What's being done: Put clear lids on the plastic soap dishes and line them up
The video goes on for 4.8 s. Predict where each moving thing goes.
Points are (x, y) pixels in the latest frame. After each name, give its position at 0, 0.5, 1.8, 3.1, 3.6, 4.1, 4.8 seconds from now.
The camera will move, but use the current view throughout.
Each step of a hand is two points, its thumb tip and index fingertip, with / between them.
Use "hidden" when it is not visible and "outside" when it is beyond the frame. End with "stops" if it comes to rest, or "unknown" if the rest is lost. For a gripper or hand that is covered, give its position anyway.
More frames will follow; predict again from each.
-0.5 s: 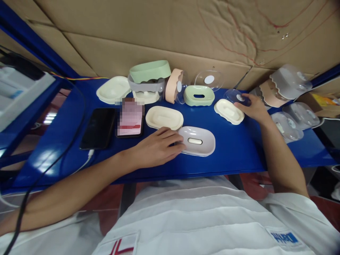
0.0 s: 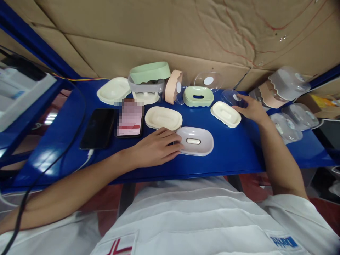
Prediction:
lavender slotted soap dish shell: (194, 141) (189, 136) (191, 130) (238, 97) stops
green slotted soap dish shell: (198, 97) (198, 97) (198, 97) (198, 96) (205, 119) (193, 135) (195, 140)
cream soap dish base: (193, 141) (190, 135) (192, 130) hidden hidden hidden hidden
cream soap dish base: (164, 118) (164, 118) (164, 118) (173, 118) (171, 117) (162, 116) (162, 116)
cream soap dish base: (226, 114) (226, 114) (226, 114) (226, 114) (226, 114) (194, 136) (194, 140)
clear lid with round sticker: (234, 98) (189, 131) (191, 127) (240, 94) stops
clear lid with round sticker: (180, 89) (180, 89) (180, 89) (180, 89) (180, 89) (180, 89) (208, 101)
left hand: (179, 151)/(180, 150) (178, 147)/(184, 136) (178, 144)/(184, 132) (167, 133)/(177, 124) (169, 134)/(178, 125) (179, 149)/(188, 142) (179, 153)/(185, 150)
right hand: (232, 106)/(236, 95) (205, 141)/(194, 126) (204, 140)/(196, 123) (215, 110)/(208, 98) (208, 132)/(211, 127) (205, 143)/(198, 140) (204, 118)/(205, 117)

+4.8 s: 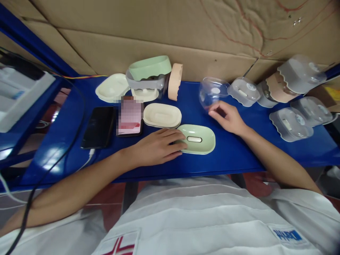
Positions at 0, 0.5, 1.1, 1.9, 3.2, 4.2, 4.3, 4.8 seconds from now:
green slotted soap dish shell: (196, 139) (195, 140) (192, 136) (189, 135) (254, 84) stops
peach slotted soap dish shell: (175, 81) (175, 81) (175, 81) (175, 81) (175, 81) (184, 86) (195, 101) (197, 105)
cream soap dish base: (162, 115) (162, 115) (162, 115) (162, 115) (183, 125) (189, 132) stops
clear lid with round sticker: (210, 96) (208, 106) (194, 129) (190, 130) (256, 79) stops
clear lid with round sticker: (217, 88) (217, 88) (217, 88) (217, 88) (219, 93) (218, 120) stops
left hand: (180, 152)/(186, 148) (180, 151)/(185, 148) (179, 146)/(190, 134) (178, 145)/(188, 135) (170, 134)/(177, 128) (177, 142)/(179, 141) (177, 141)/(180, 138) (177, 140)/(183, 131)
right hand: (206, 115)/(207, 114) (223, 105)/(228, 107) (205, 144)/(195, 123) (198, 149)/(189, 132) (219, 106)/(217, 105) (193, 81)/(196, 88) (208, 89)/(206, 95) (210, 114)/(207, 112)

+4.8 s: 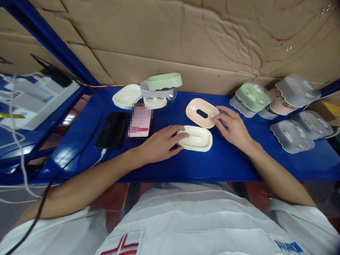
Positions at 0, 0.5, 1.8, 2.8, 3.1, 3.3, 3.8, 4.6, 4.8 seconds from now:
peach slotted soap dish shell: (202, 113) (203, 114) (195, 142) (196, 131) (222, 102) stops
cream soap dish base: (156, 103) (156, 103) (156, 103) (156, 103) (156, 103) (156, 103) (156, 103) (166, 108) (179, 116)
clear lid with round sticker: (221, 128) (221, 128) (226, 117) (198, 130) (223, 99) stops
clear lid with round sticker: (172, 95) (172, 95) (172, 95) (172, 95) (172, 95) (175, 95) (191, 129) (204, 130) (204, 133)
left hand: (181, 145)/(187, 137) (180, 146)/(181, 141) (183, 151)/(187, 148) (182, 144)/(187, 131) (172, 122)/(173, 101) (178, 126)/(180, 109) (184, 143)/(190, 136) (170, 125)/(173, 113) (173, 126)/(176, 122)
right hand: (213, 122)/(210, 120) (206, 128)/(202, 121) (218, 126)/(224, 110) (203, 143)/(195, 126) (213, 126)/(208, 111) (206, 132)/(199, 121) (203, 137)/(199, 125) (209, 125)/(201, 115) (202, 131)/(195, 119)

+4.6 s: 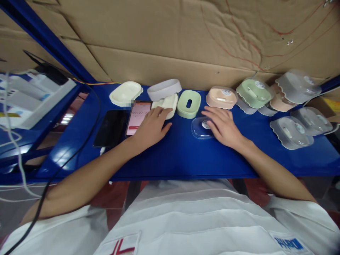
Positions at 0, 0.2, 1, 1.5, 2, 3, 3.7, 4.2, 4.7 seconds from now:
green slotted soap dish shell: (189, 103) (189, 103) (207, 109) (184, 122) (182, 119) (189, 130) (188, 135) (223, 93) (223, 87)
lavender slotted soap dish shell: (164, 89) (164, 89) (164, 89) (164, 89) (164, 89) (164, 89) (164, 89) (175, 98) (190, 124)
cream soap dish base: (165, 106) (178, 113) (188, 130) (183, 132) (183, 131) (189, 130) hidden hidden hidden
clear lid with round sticker: (203, 127) (203, 130) (217, 134) (217, 134) (217, 134) (222, 117) (191, 132) (225, 90) (224, 83)
left hand: (170, 122)/(172, 111) (173, 124)/(176, 120) (178, 142)/(178, 136) (175, 134)/(179, 128) (175, 132)/(177, 125) (182, 143)/(183, 123) (185, 149)/(189, 121) (175, 128)/(175, 107) (179, 133)/(184, 130)
right hand: (209, 123)/(201, 113) (202, 129)/(194, 117) (216, 115)/(213, 113) (196, 139)/(190, 123) (198, 136)/(190, 122) (221, 134)/(219, 108) (193, 149)/(185, 132) (222, 105)/(226, 89) (225, 103)/(221, 94)

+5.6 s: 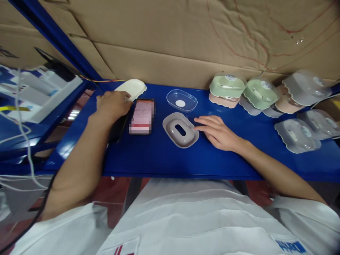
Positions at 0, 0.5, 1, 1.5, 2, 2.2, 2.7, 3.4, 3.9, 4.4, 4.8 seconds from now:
lavender slotted soap dish shell: (181, 130) (201, 125) (209, 116) (193, 133) (190, 134) (189, 134) (188, 136) (190, 136) (187, 128) stops
cream soap dish base: (131, 90) (173, 90) (192, 135) (191, 135) (190, 134) (190, 134) (189, 136) (189, 134) (187, 128) stops
clear lid with round sticker: (182, 100) (182, 100) (182, 100) (182, 100) (182, 100) (181, 101) (180, 110) (192, 131) (187, 124) stops
left hand: (139, 99)/(129, 99) (158, 107)/(160, 104) (177, 148)/(179, 149) (180, 144)/(191, 139) (181, 144)/(185, 139) (172, 119)/(181, 109) (172, 117)/(179, 116) (187, 150)/(197, 128) (184, 142)/(191, 119) (183, 138)/(186, 115) (184, 138)/(187, 115)
right hand: (205, 135)/(193, 130) (220, 131)/(214, 127) (219, 128)/(213, 115) (202, 146)/(192, 138) (203, 138)/(193, 133) (204, 138)/(194, 132) (200, 147)/(188, 139) (202, 138)/(202, 115) (196, 142)/(193, 120) (198, 138)/(192, 119) (199, 138)/(194, 120)

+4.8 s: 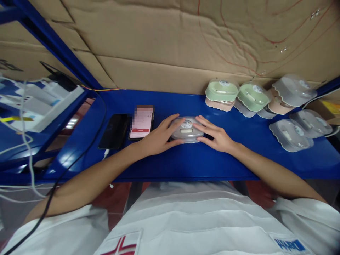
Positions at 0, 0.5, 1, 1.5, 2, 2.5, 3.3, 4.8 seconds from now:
green slotted soap dish shell: (222, 92) (222, 92) (222, 92) (215, 96) (211, 103) (206, 123) (205, 121) (206, 117)
lavender slotted soap dish shell: (186, 130) (186, 130) (183, 130) (180, 127) (174, 120) (175, 119) (178, 122) (194, 105)
cream soap dish base: (186, 131) (184, 131) (182, 131) (179, 127) (172, 120) (174, 119) (178, 121) (191, 144)
clear lid with round sticker: (223, 88) (223, 88) (223, 88) (215, 93) (203, 103) (223, 132) (241, 133) (241, 133)
clear lid with round sticker: (187, 127) (186, 127) (183, 128) (180, 124) (174, 117) (174, 116) (169, 105) (169, 105)
left hand: (183, 142)/(185, 119) (180, 142)/(184, 119) (179, 142)/(178, 123) (177, 141)/(179, 122) (177, 133)/(173, 115) (176, 131)/(174, 115) (178, 137)/(181, 128) (184, 161)/(189, 148)
right hand: (198, 141)/(192, 124) (197, 141)/(188, 128) (207, 127)/(200, 111) (219, 110)/(226, 93) (214, 111)/(220, 101) (218, 111)/(218, 112) (207, 135)/(203, 125) (210, 123)/(211, 121)

